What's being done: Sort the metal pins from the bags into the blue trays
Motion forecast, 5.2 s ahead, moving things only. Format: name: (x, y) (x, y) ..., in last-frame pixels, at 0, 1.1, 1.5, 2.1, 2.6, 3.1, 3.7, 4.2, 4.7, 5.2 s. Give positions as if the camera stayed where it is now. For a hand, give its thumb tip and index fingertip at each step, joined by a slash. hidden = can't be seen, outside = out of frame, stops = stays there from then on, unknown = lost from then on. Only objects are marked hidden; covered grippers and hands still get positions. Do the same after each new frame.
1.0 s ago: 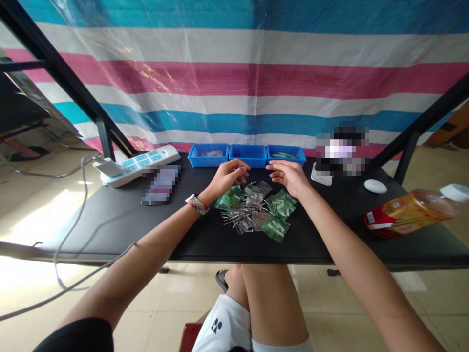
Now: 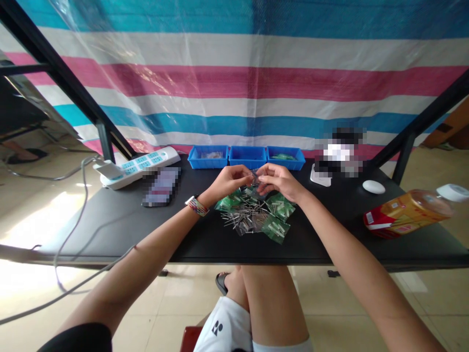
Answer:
small clear bag of pins: (254, 179) (229, 154) (214, 154) hidden hidden hidden hidden hidden hidden hidden
small clear bag of pins: hidden (252, 192) (252, 192) (254, 182) (252, 178) (255, 174) (263, 166) (268, 153) (234, 146) (217, 155)
left hand: (256, 180)/(252, 181) (227, 155)/(226, 153) (211, 152)/(207, 146) (254, 175)/(250, 176) (252, 170)/(242, 186) (253, 174)/(252, 179) (253, 174)/(250, 183) (248, 183)/(251, 186) (241, 182)/(246, 183) (249, 190)/(251, 188)
right hand: (257, 180)/(260, 177) (257, 188)/(259, 186) (257, 195)/(258, 193) (255, 177)/(261, 176) (254, 176)/(258, 177) (262, 170)/(261, 165) (269, 166)/(271, 165) (272, 158)/(274, 157) (234, 150)/(233, 147) (258, 184)/(255, 184)

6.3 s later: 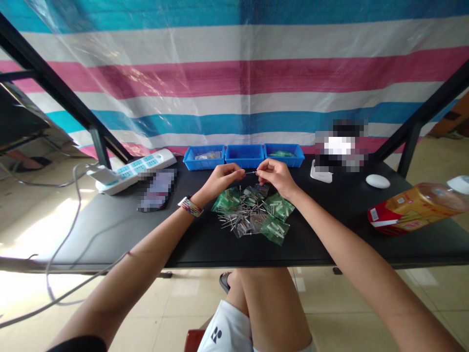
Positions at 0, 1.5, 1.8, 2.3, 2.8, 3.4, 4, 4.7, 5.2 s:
metal pin: (250, 173) (246, 156) stops
left hand: (247, 173)/(243, 179) (238, 188)/(243, 189) (239, 189)/(243, 190) (243, 181)/(240, 179) (247, 175)/(241, 170) (250, 176)/(246, 171) (242, 164)/(239, 178) (245, 171)/(240, 176) (245, 172)/(241, 176)
right hand: (254, 173)/(260, 173) (264, 168)/(259, 168) (263, 171)/(257, 171) (251, 176)/(250, 178) (247, 174)/(250, 180) (246, 174)/(249, 175) (251, 171)/(256, 171) stops

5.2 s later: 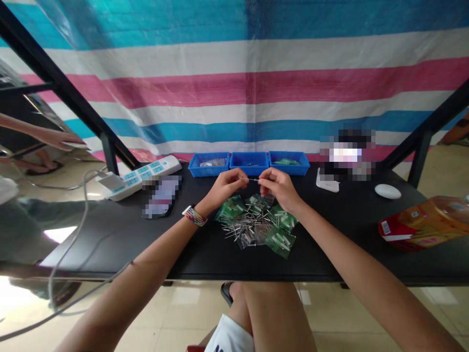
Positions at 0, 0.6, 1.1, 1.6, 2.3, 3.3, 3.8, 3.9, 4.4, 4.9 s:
metal pin: (254, 179) (253, 160) hidden hidden hidden hidden hidden hidden hidden hidden
small clear bag of pins: (268, 199) (268, 199) (264, 198) (263, 187) (251, 181) (215, 161) (213, 162) hidden hidden hidden
small green bag of pins: (257, 203) (257, 203) (257, 203) (257, 203) (257, 203) (257, 203) (255, 203) (256, 202) (259, 183) (256, 181)
left hand: (250, 181)/(246, 184) (250, 196)/(254, 194) (252, 200)/(256, 197) (258, 191)/(257, 188) (249, 172)/(251, 191) (221, 164)/(218, 153) (237, 179)/(241, 176) (241, 181)/(245, 180) (257, 188)/(253, 177) (251, 174)/(247, 195)
right hand: (257, 181)/(262, 180) (264, 167)/(263, 161) (267, 199)/(266, 196) (262, 184)/(263, 176) (256, 183)/(258, 185) (261, 199)/(254, 195) (264, 202)/(257, 196) (265, 199)/(259, 193) (263, 182)/(262, 172) (259, 180)/(260, 180)

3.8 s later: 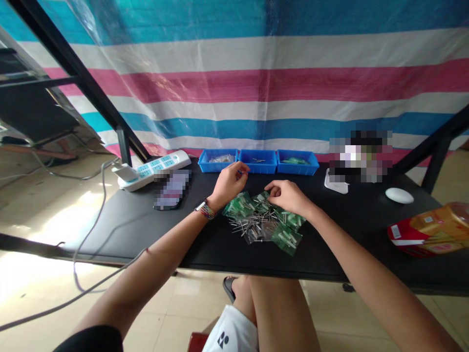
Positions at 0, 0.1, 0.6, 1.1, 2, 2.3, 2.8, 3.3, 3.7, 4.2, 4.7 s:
small green bag of pins: (262, 200) (264, 200) (269, 181) (266, 178) (284, 161) (297, 160) stops
metal pin: hidden hidden hidden hidden hidden hidden hidden (267, 195) (268, 185) (263, 180) (262, 179)
left hand: (245, 176)/(249, 173) (249, 179)/(253, 177) (265, 186)/(261, 175) (260, 172)/(254, 192) (258, 170)/(257, 180) (257, 172)/(256, 181) (257, 176)/(256, 184) (257, 177)/(256, 184) (260, 179)/(260, 186) (264, 182)/(259, 186) (259, 175)/(254, 185)
right hand: (271, 200)/(264, 194) (272, 198)/(266, 191) (272, 180)/(270, 170) (268, 178)/(269, 177) (283, 163)/(285, 168) (275, 173)/(276, 176) (268, 197)/(262, 197) (273, 198)/(268, 196) (270, 178)/(268, 179) (267, 177)/(267, 178) (266, 182)/(271, 181)

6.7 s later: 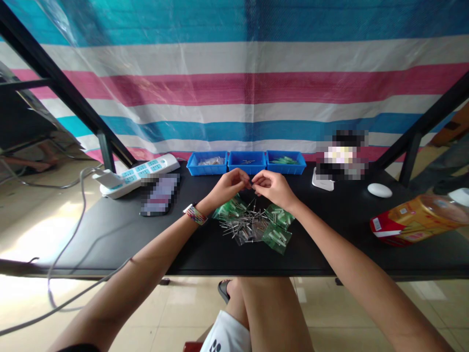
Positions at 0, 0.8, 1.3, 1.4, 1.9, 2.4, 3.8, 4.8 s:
metal pin: (251, 183) (251, 183) (251, 180) (251, 178) (252, 178) (254, 179) (249, 162) hidden
metal pin: hidden hidden hidden hidden hidden hidden (253, 202) (253, 181)
right hand: (253, 188)/(253, 185) (253, 183)/(256, 183) (255, 180)/(260, 180) (256, 180)/(260, 179) (257, 181)/(263, 181) (258, 178)/(263, 179) (257, 201)/(254, 202) (253, 182)/(256, 184)

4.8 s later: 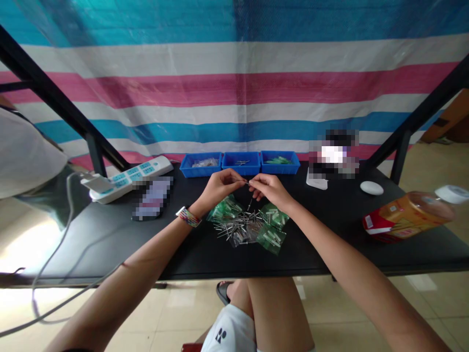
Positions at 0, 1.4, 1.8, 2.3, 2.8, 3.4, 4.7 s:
metal pin: (247, 182) (247, 180) (250, 160) hidden hidden hidden hidden
metal pin: hidden hidden hidden hidden (247, 205) (248, 184) (246, 181)
left hand: (246, 185)/(241, 184) (245, 183)/(241, 182) (238, 176)/(237, 177) (247, 201)/(254, 203) (246, 203)/(249, 205) (246, 186)/(245, 186) (243, 183)/(238, 181)
right hand: (246, 183)/(250, 186) (252, 182)/(255, 181) (256, 172)/(256, 167) (259, 180)/(254, 179) (257, 184)/(251, 184) (249, 183)/(250, 183) (252, 184)/(256, 183)

